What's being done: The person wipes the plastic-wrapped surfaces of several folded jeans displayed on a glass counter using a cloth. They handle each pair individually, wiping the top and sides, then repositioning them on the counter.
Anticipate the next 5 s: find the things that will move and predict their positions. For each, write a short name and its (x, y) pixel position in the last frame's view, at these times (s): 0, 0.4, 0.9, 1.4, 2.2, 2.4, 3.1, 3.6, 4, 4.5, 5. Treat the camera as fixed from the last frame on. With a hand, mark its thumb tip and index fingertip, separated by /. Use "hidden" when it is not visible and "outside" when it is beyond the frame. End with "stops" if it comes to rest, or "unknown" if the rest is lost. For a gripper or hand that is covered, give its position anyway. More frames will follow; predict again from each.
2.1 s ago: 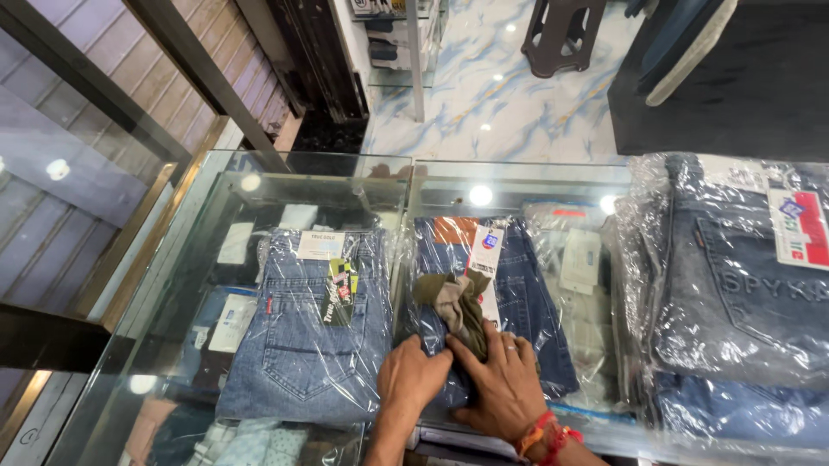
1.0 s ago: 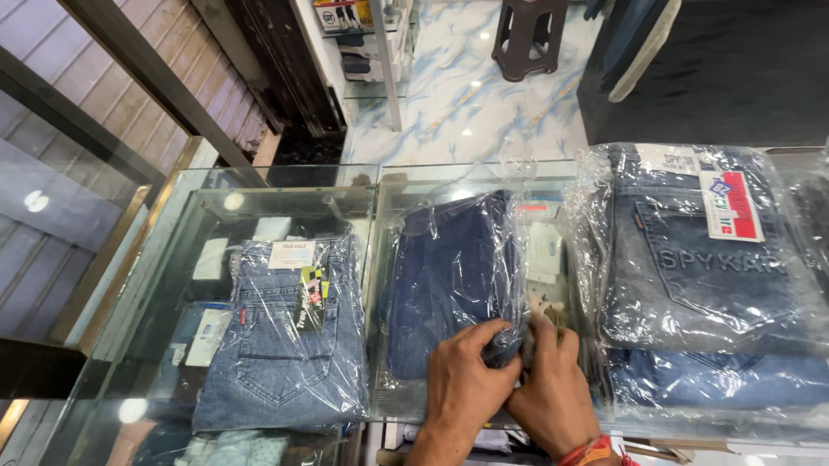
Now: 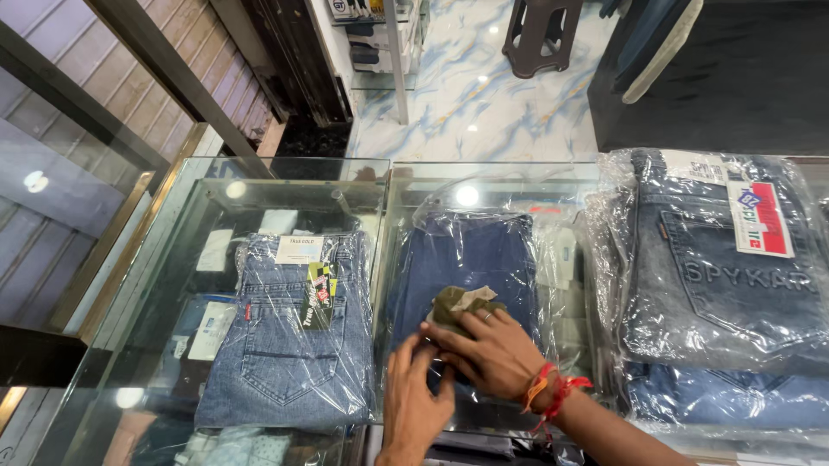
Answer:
olive and beige wiping cloth: (461, 308) (452, 227) (393, 302) (386, 282) (387, 289) (427, 198) (440, 257) (445, 255) (449, 242) (499, 276) hidden
wrapped dark blue Calvin Klein jeans: (466, 295) (466, 295) (466, 295) (466, 295) (466, 295) (466, 295) (471, 311) (465, 318) (452, 315) (451, 310) (464, 287)
left hand: (453, 378)/(433, 344) (473, 369)/(429, 325) (474, 369)/(426, 327) (472, 370)/(424, 319) (474, 377)/(424, 327) (473, 369)/(422, 312) (441, 319)/(412, 296) (450, 319)/(420, 292) (449, 330)/(419, 296) (458, 339)/(429, 301) (532, 368)/(500, 318)
right hand: (451, 360)/(431, 320) (464, 258)/(442, 247) (437, 322)/(420, 319) (435, 314)/(409, 309) (446, 305)/(419, 300) (473, 219)/(456, 207) (406, 295)/(453, 271) (416, 285)/(453, 254) (448, 258)/(463, 249) (460, 247)/(473, 256) (477, 267)/(477, 251)

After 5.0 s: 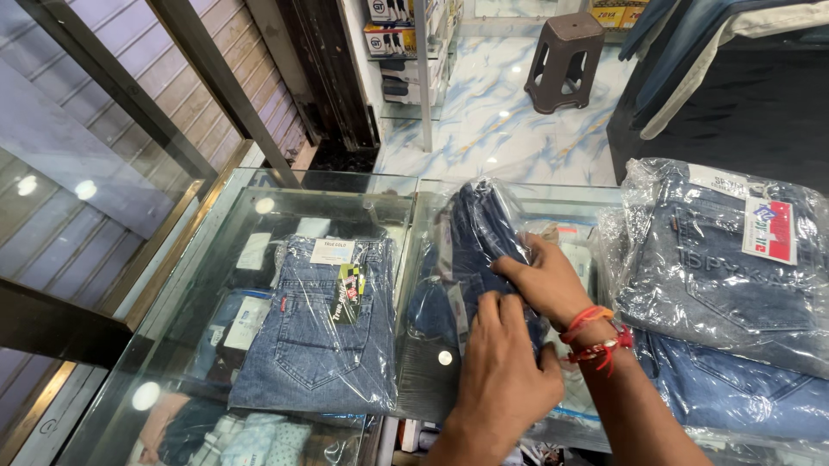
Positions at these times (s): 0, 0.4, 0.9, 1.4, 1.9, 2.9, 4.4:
wrapped dark blue Calvin Klein jeans: (487, 274) (499, 298) (483, 295) (516, 307) (510, 325) (505, 332) (331, 325)
left hand: (544, 349)/(518, 302) (475, 281)/(382, 252) (455, 301)/(444, 269) (458, 307)/(455, 284) (417, 277)/(428, 296) (381, 275)/(367, 254) (298, 251)/(257, 256)
right hand: (498, 262)/(499, 250) (555, 282)/(539, 264) (576, 287)/(558, 259) (626, 271)/(584, 239) (623, 235)/(606, 236) (560, 370)/(578, 275) (371, 250)/(403, 259)

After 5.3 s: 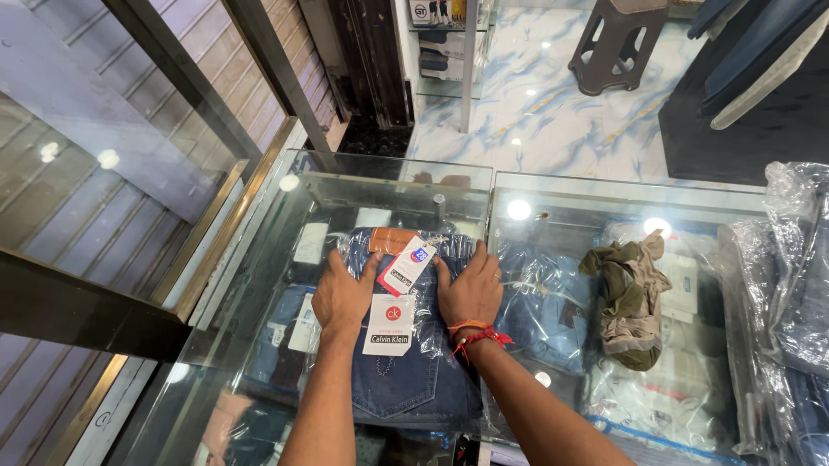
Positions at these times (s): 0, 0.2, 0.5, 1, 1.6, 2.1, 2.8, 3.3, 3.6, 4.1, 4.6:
wrapped grey Spykar jeans: (803, 265) (803, 265) (803, 265) (803, 265) (803, 265) outside (709, 344) (589, 350) (581, 346) stops
left hand: (380, 257)/(337, 257) (381, 258)/(337, 255) (389, 275)/(340, 256) (541, 362)/(526, 319) outside outside (693, 381)/(624, 346) (549, 382)/(506, 350) (546, 381)/(511, 335) (545, 377)/(523, 337) (594, 389)/(582, 329)
right hand: (437, 259)/(479, 244) (439, 261)/(453, 247) (437, 281)/(445, 262) (554, 357)/(561, 318) outside outside outside/(736, 394) (675, 326)/(676, 316) (640, 302)/(663, 286) (636, 301)/(657, 288) (623, 302)/(640, 288)

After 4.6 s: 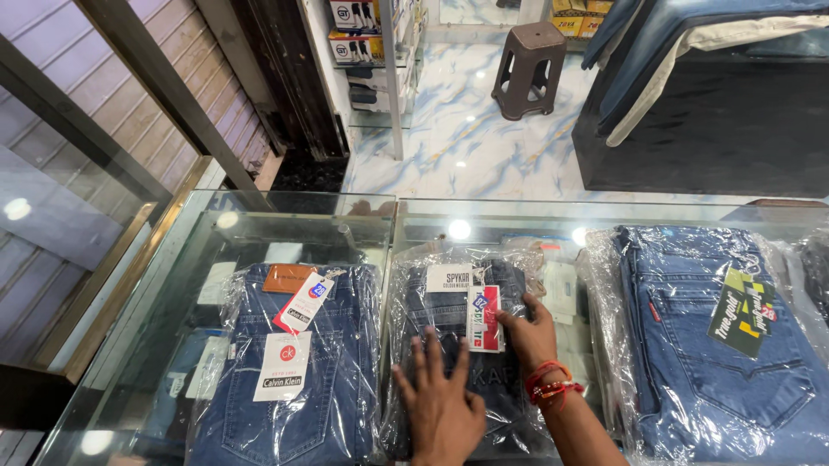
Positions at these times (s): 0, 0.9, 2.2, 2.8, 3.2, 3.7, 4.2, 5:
olive and beige wiping cloth: (527, 265) (536, 281) (462, 334) (450, 244) (443, 357) (452, 381) (454, 305) (446, 363)
left hand: (468, 395)/(457, 339) (486, 403)/(494, 329) (475, 415)/(443, 376) (485, 425)/(412, 358) (486, 430)/(415, 356) (488, 436)/(408, 349) (490, 438)/(409, 346) (483, 446)/(419, 335)
right hand: (501, 310)/(520, 294) (545, 289)/(536, 292) (456, 356)/(445, 316) (460, 267)/(435, 254) (467, 377)/(432, 360) (470, 380)/(459, 377) (464, 327)/(441, 313) (466, 390)/(438, 371)

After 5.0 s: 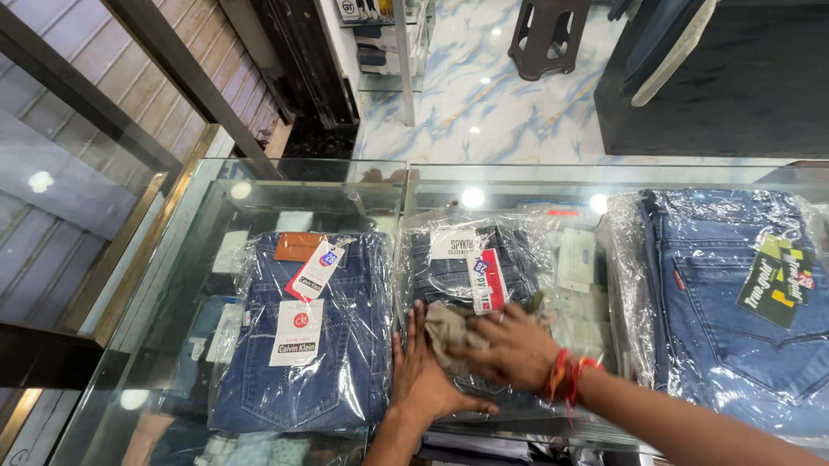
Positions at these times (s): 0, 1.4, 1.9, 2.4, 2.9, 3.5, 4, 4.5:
olive and beige wiping cloth: (459, 334) (452, 318) (450, 321) (450, 314) (465, 272) (474, 271) (505, 307) (550, 359)
wrapped grey Spykar jeans: (477, 321) (477, 321) (477, 321) (477, 321) (477, 321) (477, 321) (484, 332) (461, 285)
left hand: (496, 415)/(432, 306) (499, 393)/(438, 299) (498, 396)/(440, 301) (498, 392)/(428, 297) (500, 387)/(429, 298) (468, 344)/(409, 305) (468, 351)/(432, 328) (515, 362)/(502, 317)
right hand: (479, 360)/(451, 342) (469, 339)/(445, 320) (468, 337)/(438, 328) (471, 324)/(452, 311) (484, 292)/(463, 276) (460, 301)/(462, 277) (436, 301)/(472, 307) (483, 271)/(484, 284)

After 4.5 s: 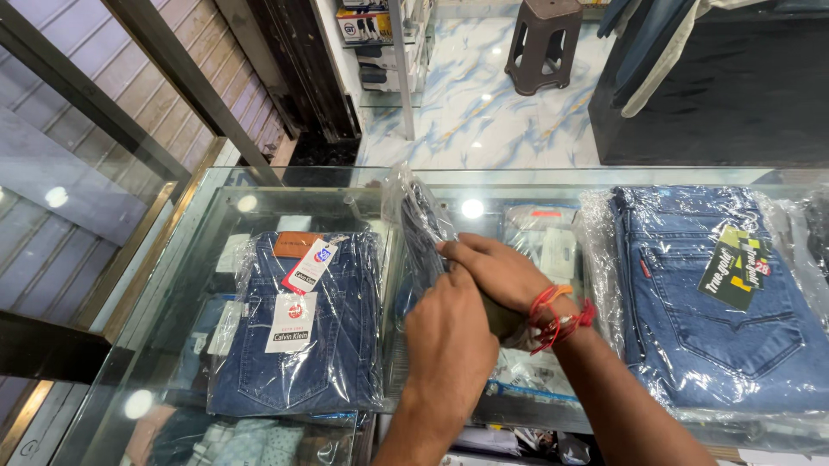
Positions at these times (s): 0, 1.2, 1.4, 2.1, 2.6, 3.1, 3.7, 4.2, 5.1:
olive and beige wiping cloth: (508, 324) (533, 290) (497, 312) (449, 267) (456, 295) (466, 241) (444, 249) (450, 288) (488, 207)
wrapped grey Spykar jeans: (434, 265) (502, 310) (493, 311) stops
left hand: (476, 325)/(463, 286) (534, 351)/(525, 321) (511, 373)/(465, 332) (494, 374)/(432, 314) (497, 377)/(439, 310) (472, 334)/(433, 295) (453, 338)/(419, 295) (455, 339)/(426, 301) (458, 334)/(419, 288)
right hand: (446, 246)/(453, 262) (498, 306)/(498, 286) (477, 347)/(464, 319) (473, 280)/(445, 275) (480, 297)/(455, 290) (463, 269)/(453, 251) (465, 268)/(440, 258) (481, 297)/(447, 292) (487, 237)/(476, 225)

